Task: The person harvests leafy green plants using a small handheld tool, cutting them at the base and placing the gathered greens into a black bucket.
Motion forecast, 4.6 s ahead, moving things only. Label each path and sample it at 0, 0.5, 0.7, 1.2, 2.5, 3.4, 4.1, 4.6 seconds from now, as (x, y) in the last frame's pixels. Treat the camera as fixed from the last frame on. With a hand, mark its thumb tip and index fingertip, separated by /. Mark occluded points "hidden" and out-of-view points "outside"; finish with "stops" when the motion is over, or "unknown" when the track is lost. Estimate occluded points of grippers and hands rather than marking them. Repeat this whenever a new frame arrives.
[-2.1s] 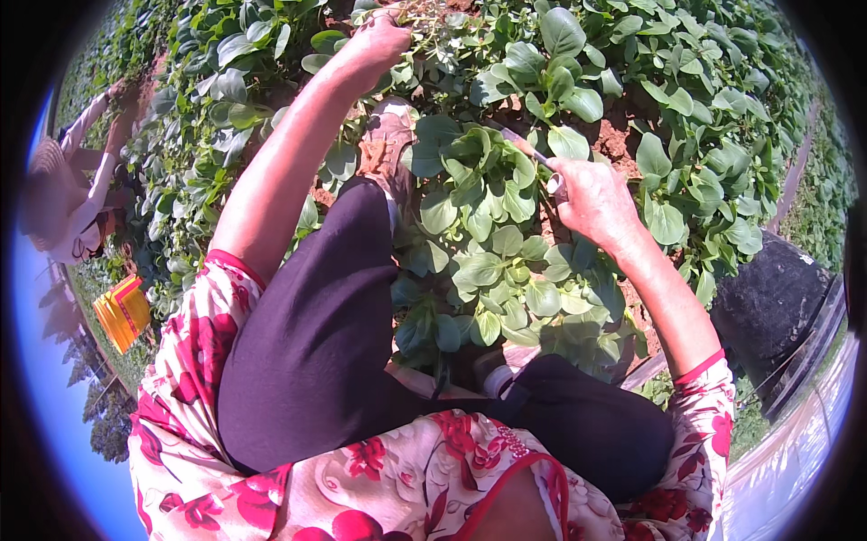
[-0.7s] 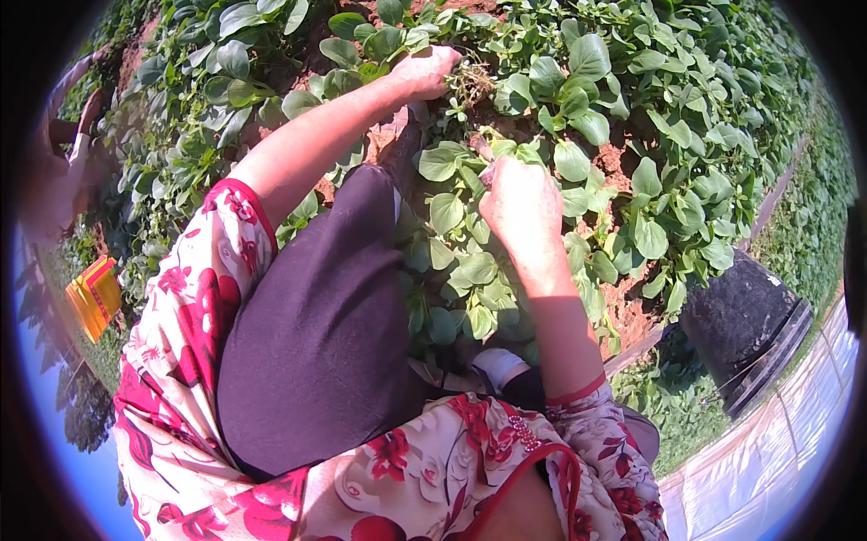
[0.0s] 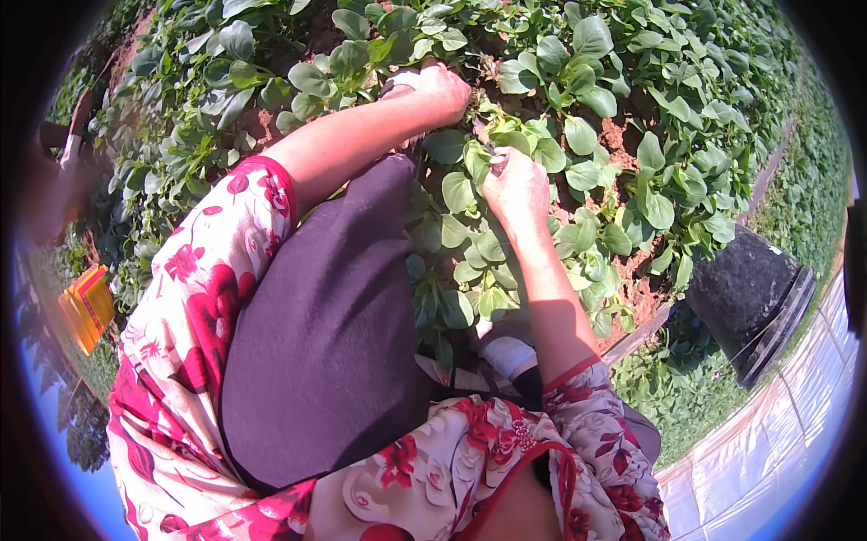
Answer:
small metal knife: (489, 146) (500, 157) (506, 165) (495, 164) (490, 139) (505, 230) (503, 244) (475, 250)
bunch of small leafy weeds: (477, 105) (472, 110) (473, 117) (471, 115) (476, 75) (476, 173) (467, 181) (468, 174)
left hand: (451, 104)/(451, 101) (446, 99)/(453, 97) (446, 101)/(452, 100) (446, 98)/(443, 103) (452, 71)/(454, 61) (449, 186)/(457, 169) (424, 172)/(445, 177) (439, 174)/(452, 172)
right hand: (496, 162)/(496, 159) (518, 182)/(517, 175) (525, 193)/(525, 186) (519, 195)/(511, 182) (508, 154)/(506, 153) (517, 249)/(514, 237) (518, 265)/(522, 266) (480, 265)/(479, 262)

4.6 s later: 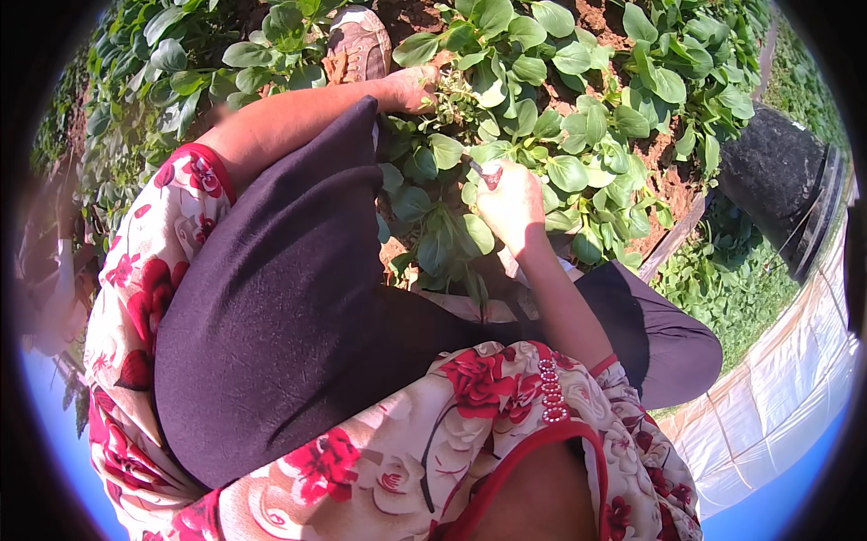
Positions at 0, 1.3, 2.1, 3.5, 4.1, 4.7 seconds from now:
small metal knife: (478, 169) (488, 93) (438, 109) (444, 69) (485, 15) (495, 26)
bunch of small leafy weeds: (454, 97) (429, 13) (426, 3) (428, 33) (428, 22) (430, 21)
left hand: (423, 106)/(436, 101) (386, 26)/(392, 11) (405, 11)/(405, 9) (391, 53)/(410, 27) (385, 25)/(400, 15) (399, 27)/(393, 26)
right hand: (488, 184)/(487, 181) (512, 102)/(508, 99) (453, 120)/(451, 118) (459, 70)/(466, 79) (510, 33)/(513, 37) (506, 31)/(510, 32)

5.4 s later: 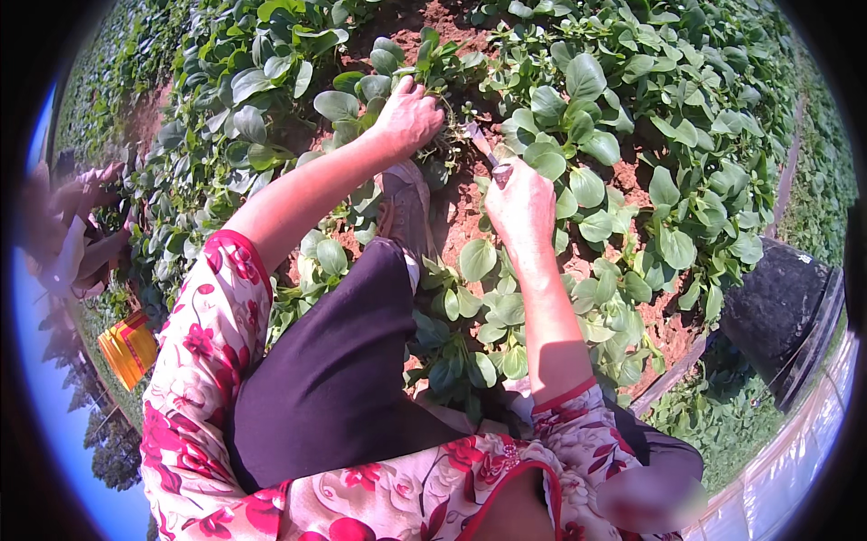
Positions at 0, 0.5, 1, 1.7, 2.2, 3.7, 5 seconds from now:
small metal knife: (488, 153) (486, 123) (472, 164) (464, 167) (467, 167) (455, 139) (559, 162)
bunch of small leafy weeds: (444, 138) (465, 120) (441, 116) (437, 119) (437, 151) (428, 132) (523, 112)
left hand: (428, 130)/(427, 119) (457, 92)/(455, 86) (422, 110)/(416, 110) (416, 112)/(410, 117) (411, 143)/(410, 143) (403, 134)/(397, 132) (503, 138)/(503, 131)
right hand: (502, 175)/(503, 176) (489, 135)/(489, 135) (474, 198)/(476, 190) (468, 196)/(471, 186) (471, 179)/(469, 167) (473, 156)/(464, 145) (552, 171)/(554, 159)

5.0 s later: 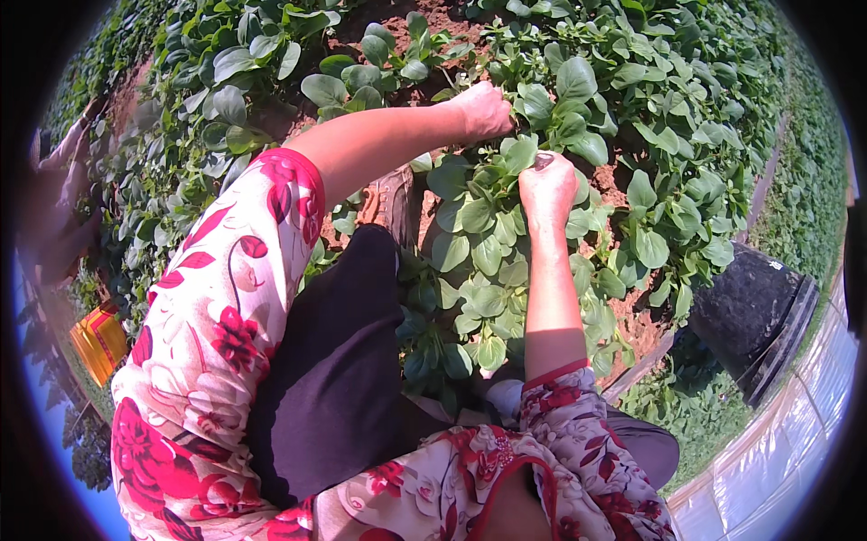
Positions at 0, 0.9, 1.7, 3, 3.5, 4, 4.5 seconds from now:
small metal knife: (540, 160) (552, 169) (567, 155) (576, 132) (580, 144) (569, 115) (603, 118)
bunch of small leafy weeds: (507, 108) (509, 108) (513, 109) (541, 112) (565, 119) (545, 87) (535, 88)
left hand: (485, 132)/(486, 126) (488, 138)/(491, 124) (496, 138)/(492, 122) (512, 126)/(524, 99) (545, 118)/(539, 114) (527, 86)/(528, 78) (521, 66)/(512, 67)
right hand: (533, 168)/(535, 157) (560, 185)/(560, 172) (578, 172)/(579, 163) (588, 164)/(589, 155) (579, 147)/(576, 141) (565, 121)/(562, 118) (602, 133)/(602, 128)

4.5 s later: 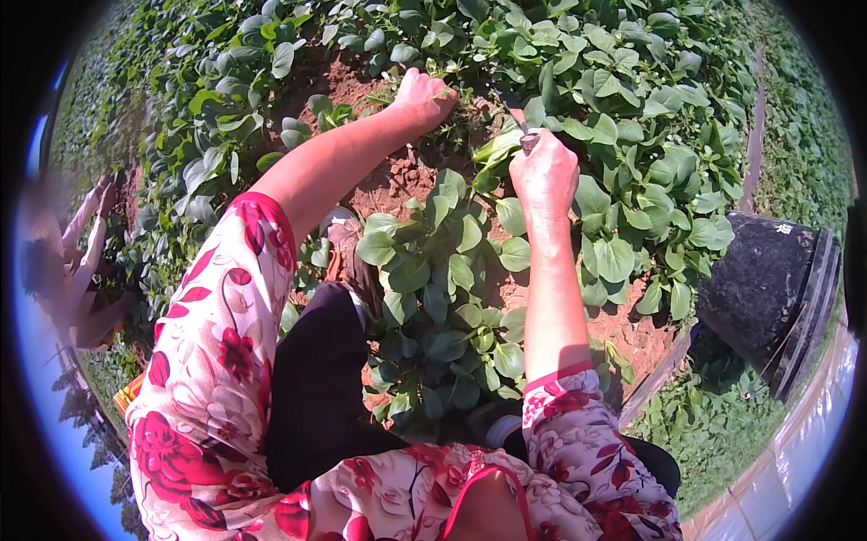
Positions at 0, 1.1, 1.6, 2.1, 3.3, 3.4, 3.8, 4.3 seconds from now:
small metal knife: (524, 131) (506, 113) (517, 138) (519, 116) (488, 112) (479, 116) (519, 121) (477, 109)
bunch of small leafy weeds: (465, 119) (466, 109) (477, 104) (473, 97) (467, 101) (463, 102) (451, 102) (455, 96)
left hand: (442, 102)/(436, 105) (458, 109)/(471, 91) (458, 101)/(462, 86) (456, 97)/(457, 94) (454, 90)/(455, 83) (453, 92)/(452, 87) (438, 99)/(436, 98) (440, 102)/(439, 102)
right hand: (526, 149)/(527, 143) (507, 124)/(506, 124) (515, 150)/(516, 142) (514, 123)/(514, 127) (493, 116)/(491, 102) (493, 120)/(490, 106) (526, 128)/(522, 123) (487, 115)/(488, 115)

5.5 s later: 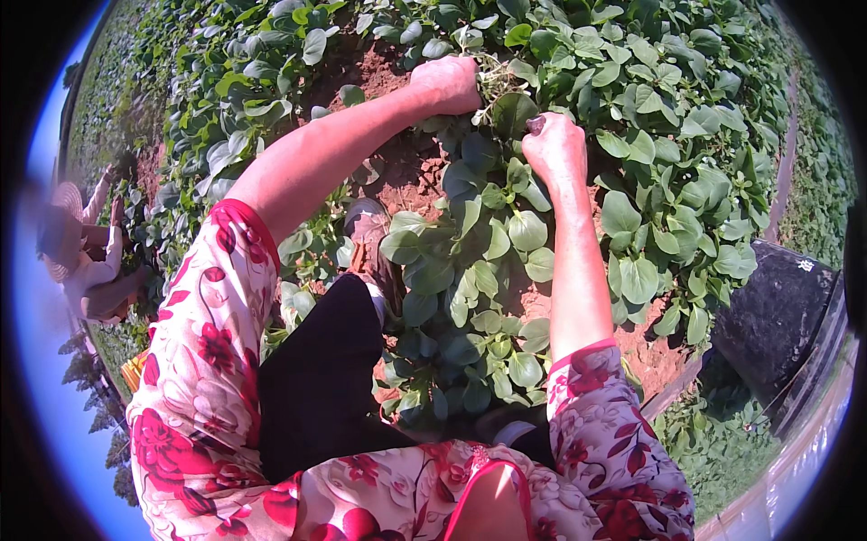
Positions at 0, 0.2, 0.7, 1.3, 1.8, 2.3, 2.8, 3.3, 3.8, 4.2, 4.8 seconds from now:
small metal knife: (534, 124) (547, 135) (504, 137) (514, 145) (517, 138) (520, 142) (496, 137) (493, 130) (454, 118) (489, 86) (511, 117)
bunch of small leafy weeds: (485, 84) (449, 30) (373, 51) (417, 114) (420, 125) (419, 129) (421, 125) (421, 117) (439, 93) (419, 91) (422, 101)
left hand: (467, 96)/(460, 86) (429, 47)/(425, 41) (359, 69)/(365, 69) (394, 127)/(392, 123) (394, 138)/(393, 133) (391, 139)/(391, 134) (396, 135)/(393, 133) (395, 136)/(409, 104) (415, 100)/(437, 83) (395, 89)/(402, 82) (409, 96)/(424, 89)
right hand: (539, 133)/(537, 134) (549, 145)/(547, 135) (515, 146)/(515, 142) (527, 162)/(525, 155) (516, 146)/(518, 145) (545, 151)/(543, 143) (502, 144)/(499, 138) (494, 133)/(494, 136) (467, 124)/(464, 119) (503, 108)/(502, 101) (526, 125)/(525, 121)

